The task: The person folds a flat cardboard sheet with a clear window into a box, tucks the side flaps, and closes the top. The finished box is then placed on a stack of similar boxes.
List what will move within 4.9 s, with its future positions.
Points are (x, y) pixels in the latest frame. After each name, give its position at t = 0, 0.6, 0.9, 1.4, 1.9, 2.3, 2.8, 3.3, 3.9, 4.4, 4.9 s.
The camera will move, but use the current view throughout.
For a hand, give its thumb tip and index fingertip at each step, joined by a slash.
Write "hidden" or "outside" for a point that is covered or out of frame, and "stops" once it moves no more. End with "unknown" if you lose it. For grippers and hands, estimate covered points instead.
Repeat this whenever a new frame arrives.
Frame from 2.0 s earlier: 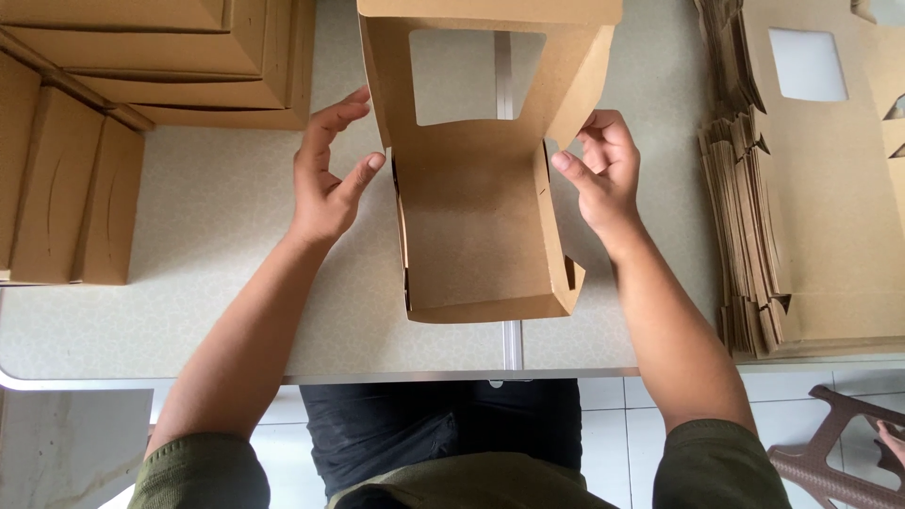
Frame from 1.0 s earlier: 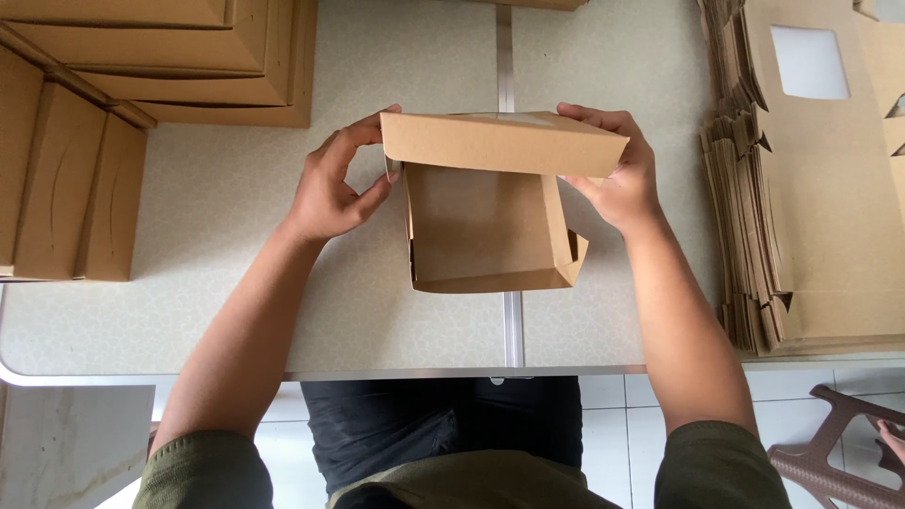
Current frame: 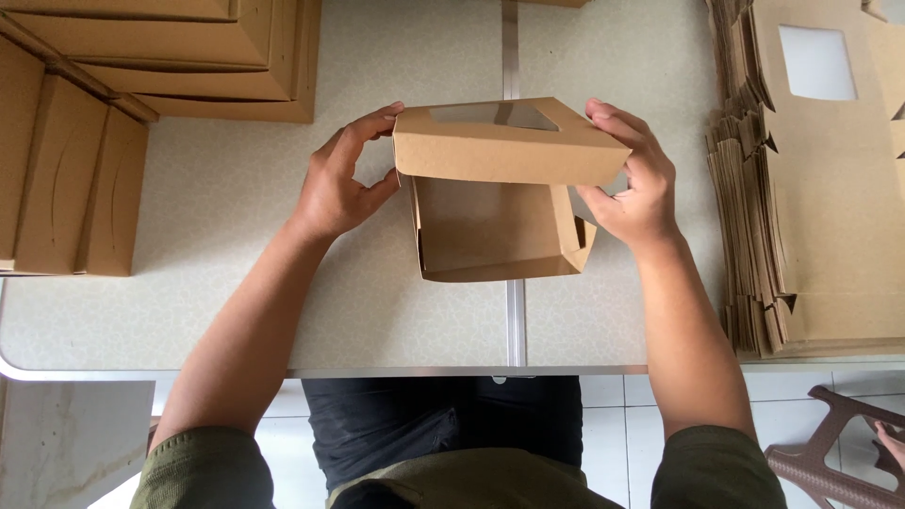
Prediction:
brown cardboard box with clear window: (502, 184) (463, 171) (454, 155) (461, 139) (461, 141) (483, 147) (506, 156) stops
left hand: (400, 167)/(394, 120) (382, 153)/(360, 96) (374, 144)/(349, 89) (393, 149)/(369, 90) (394, 154)/(374, 95) (397, 195)/(396, 110) (430, 224)/(423, 130) (438, 223)/(443, 142) (426, 212)/(440, 139) (420, 189)/(439, 146) (454, 228)/(460, 163)
right hand: (573, 161)/(598, 118) (583, 184)/(581, 169) (551, 204)/(562, 218) (571, 156)/(570, 180) (545, 163)/(535, 141) (538, 161)/(545, 134) (587, 141)/(565, 146) (587, 137)/(565, 147) (586, 136)/(564, 146) (591, 144)/(573, 158) (585, 140)/(568, 156)

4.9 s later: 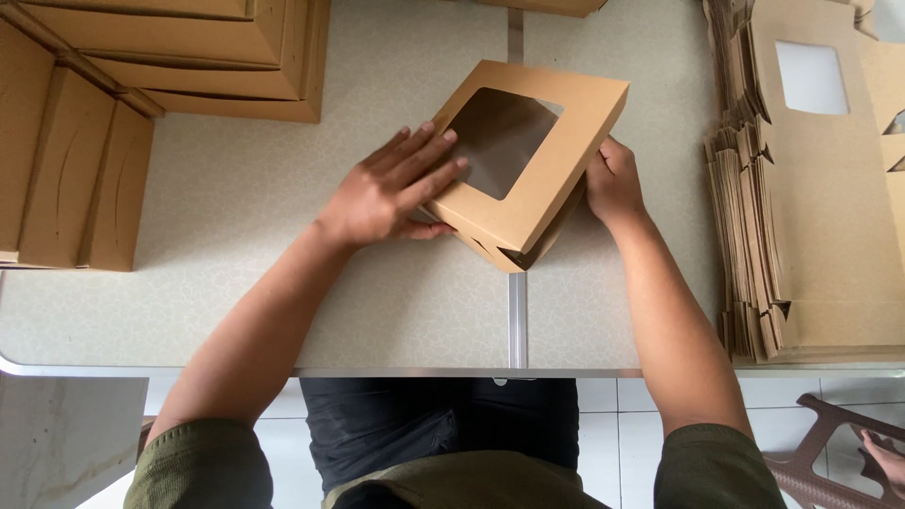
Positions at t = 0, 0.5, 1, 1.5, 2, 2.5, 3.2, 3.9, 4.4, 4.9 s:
brown cardboard box with clear window: (512, 158) (515, 154) (516, 149) (511, 154) (507, 154) (503, 151) (495, 149) (449, 149) (440, 159) (445, 159)
left hand: (459, 229)/(468, 165) (466, 222)/(470, 164) (456, 195)/(460, 145) (451, 206)/(457, 160) (499, 251)/(507, 189) (498, 226)/(500, 233) (482, 268)/(478, 249) (375, 142)/(387, 98) (370, 137)/(393, 93) (372, 138)/(397, 92)
right hand: (588, 146)/(570, 162) (585, 144)/(567, 161) (588, 144)/(563, 153) (592, 155)/(572, 161) (593, 149)/(567, 154) (583, 137)/(557, 149) (589, 137)/(563, 126) (538, 175)/(554, 122) (512, 191)/(520, 147) (523, 213)/(526, 140)

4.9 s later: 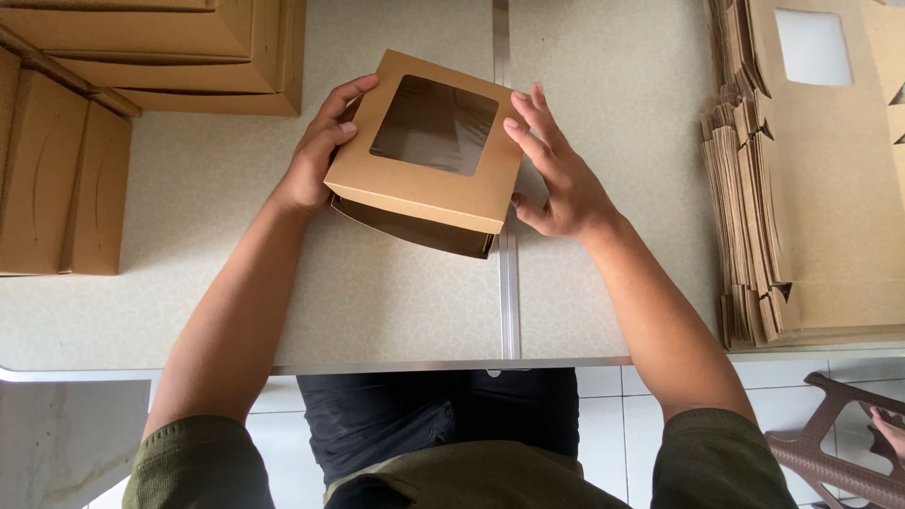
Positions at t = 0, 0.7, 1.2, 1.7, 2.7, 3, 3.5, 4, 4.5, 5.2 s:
brown cardboard box with clear window: (427, 148) (434, 148) (432, 149) (431, 150) (429, 150) (431, 147) (432, 152) (442, 135) (449, 128) (450, 123)
left hand: (350, 130)/(375, 80) (358, 135)/(380, 82) (359, 142)/(380, 85) (355, 137)/(380, 84) (355, 125)/(373, 83) (345, 110)/(368, 87) (353, 130)/(372, 93) (354, 130)/(389, 117) (387, 221)/(401, 117) (391, 201)/(397, 116)
right hand: (509, 202)/(509, 125) (483, 227)/(490, 152) (486, 223)/(487, 148) (490, 207)/(477, 164) (499, 185)/(480, 161) (498, 192)/(485, 158) (474, 241)/(472, 182) (469, 239)/(460, 193) (483, 228)/(475, 180) (493, 242)/(475, 173)

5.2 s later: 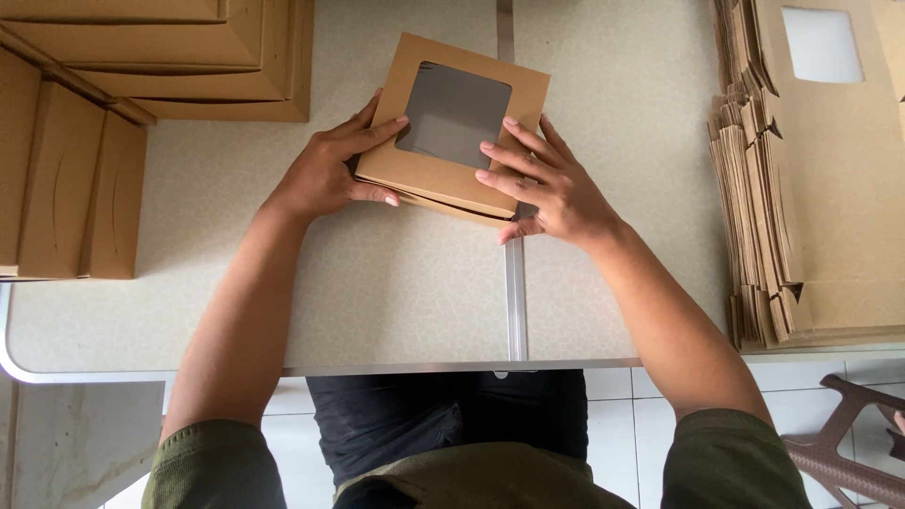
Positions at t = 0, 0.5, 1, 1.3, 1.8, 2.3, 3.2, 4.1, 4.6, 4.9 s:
brown cardboard box with clear window: (454, 127) (455, 120) (454, 115) (456, 122) (459, 180) (466, 187) (467, 191) (457, 182) (466, 172) (476, 166)
left hand: (397, 205)/(403, 121) (419, 196)/(428, 149) (431, 189)/(435, 176) (438, 200)/(450, 198) (406, 166)/(400, 113) (453, 122)/(451, 112) (423, 112)/(423, 113) (410, 97)/(407, 100) (377, 68)/(398, 70) (411, 142)/(398, 80)
right hand: (498, 244)/(479, 176) (478, 229)/(467, 180) (496, 197)/(488, 176) (477, 206)/(470, 200) (515, 175)/(519, 132) (460, 133)/(461, 108) (499, 112)/(501, 108) (510, 157)/(522, 129) (542, 153)/(569, 91) (566, 186)/(624, 104)

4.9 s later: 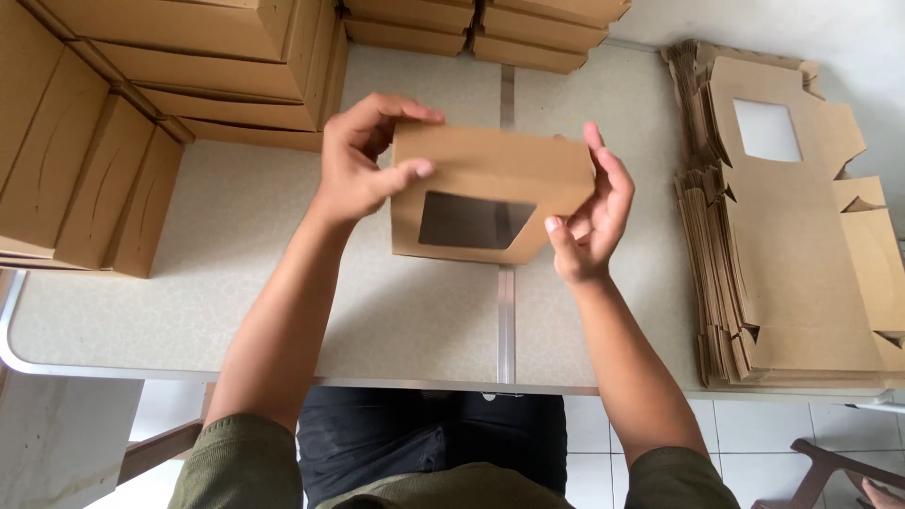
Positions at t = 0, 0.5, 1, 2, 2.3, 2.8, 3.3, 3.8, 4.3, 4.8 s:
brown cardboard box with clear window: (484, 192) (497, 201) (499, 194) (484, 190) (477, 200) (484, 189) (465, 161) (506, 175) (498, 181) (462, 173)
left hand: (435, 167)/(428, 119) (437, 198)/(425, 124) (420, 204)/(437, 150) (465, 243)/(480, 242) (456, 257)/(478, 234) (424, 255)/(420, 177) (384, 197)/(330, 124) (448, 214)/(416, 137) (427, 223)/(416, 129) (350, 190)/(384, 157)
right hand: (556, 216)/(604, 153) (578, 236)/(603, 166) (577, 225)/(584, 158) (515, 259)/(500, 247) (550, 224)/(544, 219) (590, 207)/(587, 143) (532, 218)/(569, 159) (544, 222)/(598, 176) (546, 229)/(593, 155) (550, 217)/(563, 155)

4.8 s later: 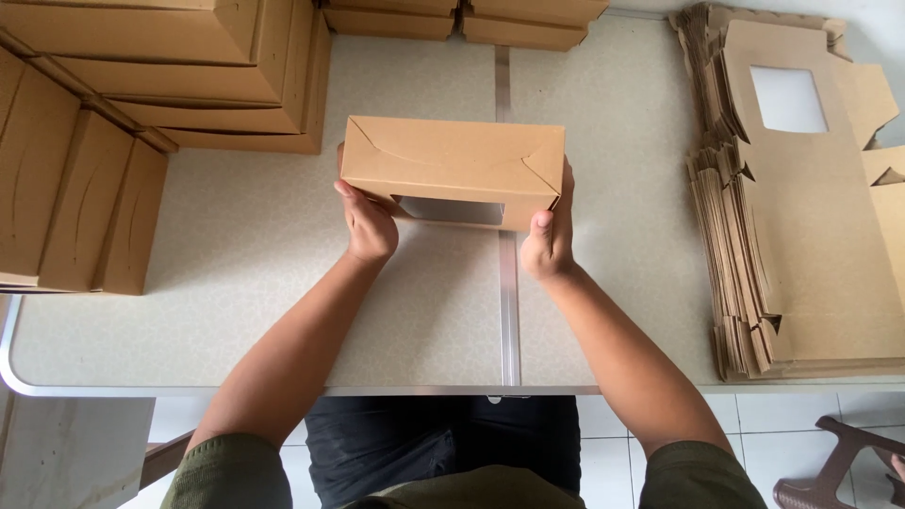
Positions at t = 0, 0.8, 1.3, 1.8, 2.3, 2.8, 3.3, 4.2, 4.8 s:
brown cardboard box with clear window: (452, 170) (493, 218) (452, 184) outside outside outside outside outside outside
left hand: (336, 194)/(372, 155) (409, 166)/(416, 137) (412, 154)/(432, 170) (403, 157)/(427, 173) (396, 182)/(379, 196) (397, 182)/(381, 196) (399, 181)/(385, 196) (401, 180)/(385, 196) (391, 159)/(382, 181)
right hand: (549, 214)/(560, 144) (564, 209)/(579, 163) (552, 173)/(551, 181) outside outside outside outside (111, 4)/outside (152, 22)/outside

